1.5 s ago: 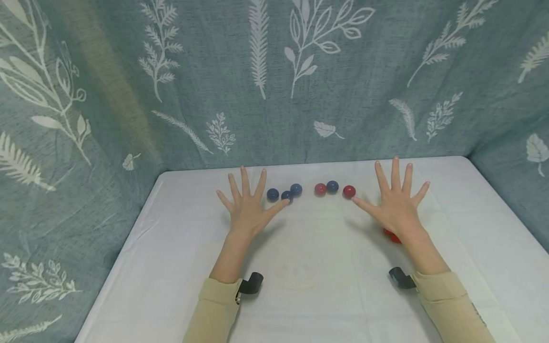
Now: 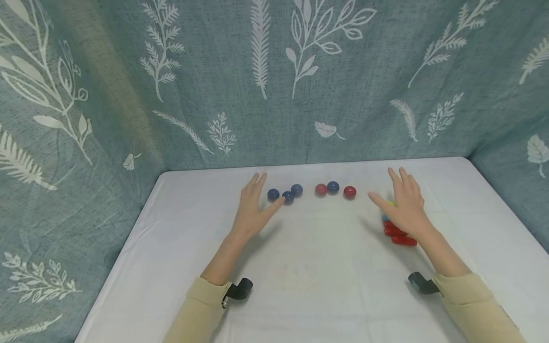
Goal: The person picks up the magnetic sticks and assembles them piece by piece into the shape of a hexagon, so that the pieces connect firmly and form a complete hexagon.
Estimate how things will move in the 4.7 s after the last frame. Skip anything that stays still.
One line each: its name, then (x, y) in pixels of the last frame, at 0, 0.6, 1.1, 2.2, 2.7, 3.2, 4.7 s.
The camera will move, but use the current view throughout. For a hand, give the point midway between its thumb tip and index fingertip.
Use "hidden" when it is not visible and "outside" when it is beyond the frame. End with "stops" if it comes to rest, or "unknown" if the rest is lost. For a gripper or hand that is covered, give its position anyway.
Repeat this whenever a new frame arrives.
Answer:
red magnetic ball: (349, 192) (349, 192) (349, 192) (353, 193) (357, 198) (355, 203) (329, 224)
left hand: (264, 185) (289, 193) (319, 196) (343, 191) (347, 196) (344, 201) (320, 221)
right hand: (367, 180) (379, 191) (381, 197) (379, 201) (379, 202) (377, 201) (362, 203)

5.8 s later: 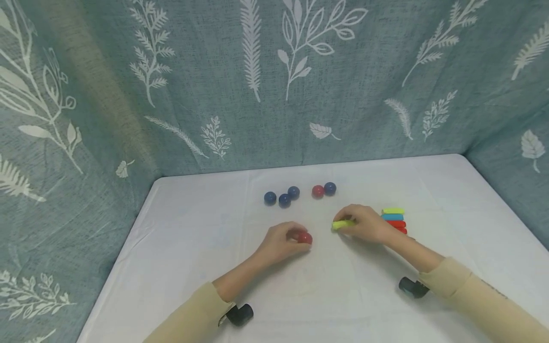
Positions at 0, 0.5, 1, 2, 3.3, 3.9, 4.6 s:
red magnetic ball: (305, 239) (301, 245) (300, 247) (295, 252) (295, 251) (295, 251) (293, 247)
yellow-green magnetic stick: (343, 224) (326, 236) (317, 242) (313, 245) (312, 244) (312, 244) (308, 245)
dark blue magnetic ball: (330, 189) (330, 189) (330, 189) (330, 189) (333, 218) (328, 233) (323, 237)
left hand: (297, 236) (293, 242) (292, 246) (288, 251) (288, 251) (288, 251) (298, 242)
right hand: (325, 224) (308, 236) (300, 243) (321, 188) (318, 217) (313, 234) (308, 238)

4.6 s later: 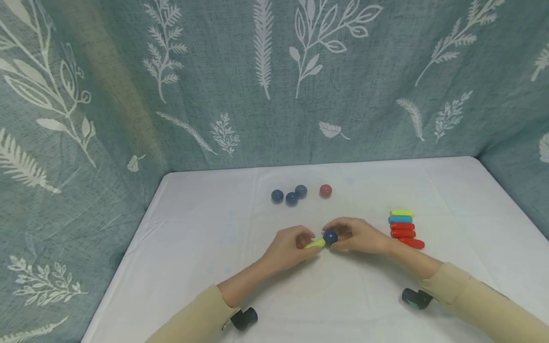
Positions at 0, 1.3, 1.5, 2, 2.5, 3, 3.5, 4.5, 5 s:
dark blue magnetic ball: (330, 236) (323, 241) (322, 242) (322, 242) (322, 243) (322, 242) (321, 242) (307, 244) (306, 243)
yellow-green magnetic stick: (401, 212) (400, 211) (398, 209) (379, 210) (349, 228) (342, 236) (339, 238) (326, 242) (325, 242)
right hand: (315, 237) (383, 209) (379, 208) (360, 210) (332, 228) (325, 236) (322, 238) (319, 215) (319, 192)

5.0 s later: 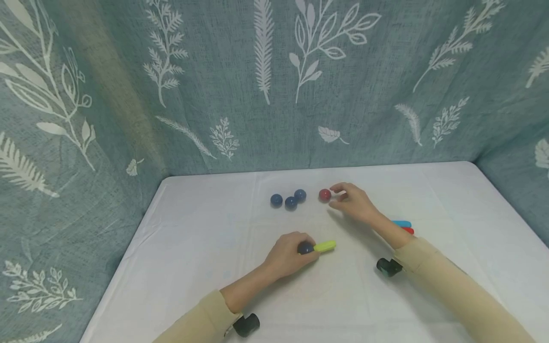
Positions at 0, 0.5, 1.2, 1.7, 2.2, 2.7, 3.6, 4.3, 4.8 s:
yellow-green magnetic stick: (325, 246) (324, 246) (321, 244) (318, 244) (315, 244) (316, 245) (312, 246) stops
red magnetic ball: (324, 195) (326, 194) (335, 222) (335, 236) (332, 238) (330, 240) (327, 243) stops
light blue magnetic stick: (401, 224) (401, 224) (401, 224) (401, 224) (401, 224) (401, 224) (397, 222) (379, 220) (350, 237)
right hand: (319, 196) (311, 194) (320, 222) (320, 236) (317, 237) (321, 237) (385, 220) (362, 219) (335, 237)

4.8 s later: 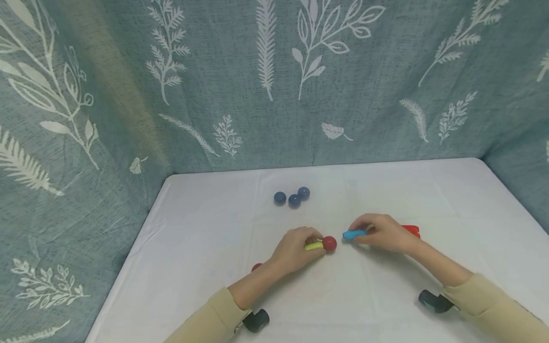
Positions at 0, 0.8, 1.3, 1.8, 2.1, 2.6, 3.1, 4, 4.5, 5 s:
red magnetic ball: (258, 270) (255, 272) (246, 275) (242, 277) (241, 278) (241, 278) (241, 278) (238, 278) stops
yellow-green magnetic stick: (314, 246) (312, 248) hidden hidden hidden hidden hidden hidden (283, 255) (284, 255)
red magnetic ball: (329, 244) (326, 245) (318, 244) (314, 245) (313, 245) (312, 246) (312, 244) (311, 243) hidden hidden
light blue magnetic stick: (354, 234) (345, 243) (337, 242) (332, 244) stops
dark blue magnetic ball: (304, 193) (304, 193) (304, 193) (304, 193) (304, 193) (305, 193) (337, 216) (344, 238) stops
left hand: (312, 242) (314, 242) (316, 242) (313, 244) (313, 244) (313, 244) (313, 242) (312, 241) (327, 238) (330, 237)
right hand: (338, 234) (329, 241) (322, 242) (308, 213) (298, 193) (293, 194) (322, 216) (329, 238) (332, 237) (354, 229)

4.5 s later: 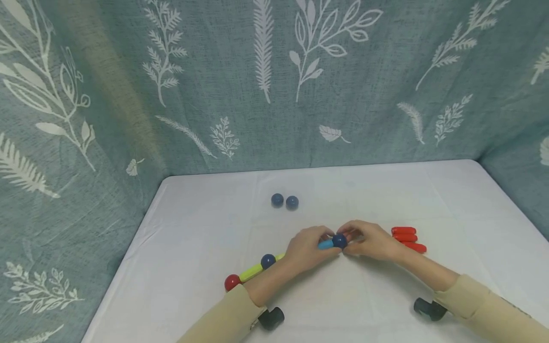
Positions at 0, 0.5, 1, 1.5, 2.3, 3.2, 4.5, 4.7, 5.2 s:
red magnetic ball: (232, 283) (232, 284) (229, 284) (226, 286) (224, 288) (207, 295) stops
yellow-green magnetic stick: (250, 272) (251, 272) (248, 274) (245, 275) (242, 277) (226, 284) stops
dark blue magnetic ball: (268, 261) (268, 262) (265, 263) (263, 264) (260, 266) (244, 272) stops
yellow-green magnetic stick: (280, 257) (281, 257) (278, 258) (276, 258) (273, 260) (262, 265) stops
dark blue magnetic ball: (340, 241) (340, 242) (337, 243) (336, 243) (332, 244) (317, 243) (312, 243) (311, 241) (311, 237)
red magnetic stick: (404, 231) (404, 230) (403, 230) (387, 227) (351, 241) (332, 243) (330, 242) (329, 241) (328, 236)
dark blue magnetic ball: (292, 202) (292, 202) (292, 202) (292, 202) (292, 202) (292, 202) (312, 206) (328, 216) (345, 230)
left hand: (325, 240) (327, 240) (325, 241) (323, 242) (319, 242) (317, 242) (313, 241) (312, 240) (311, 235)
right hand: (329, 240) (351, 231) (386, 227) (367, 226) (332, 240) (320, 236) (299, 208) (315, 216) (331, 231)

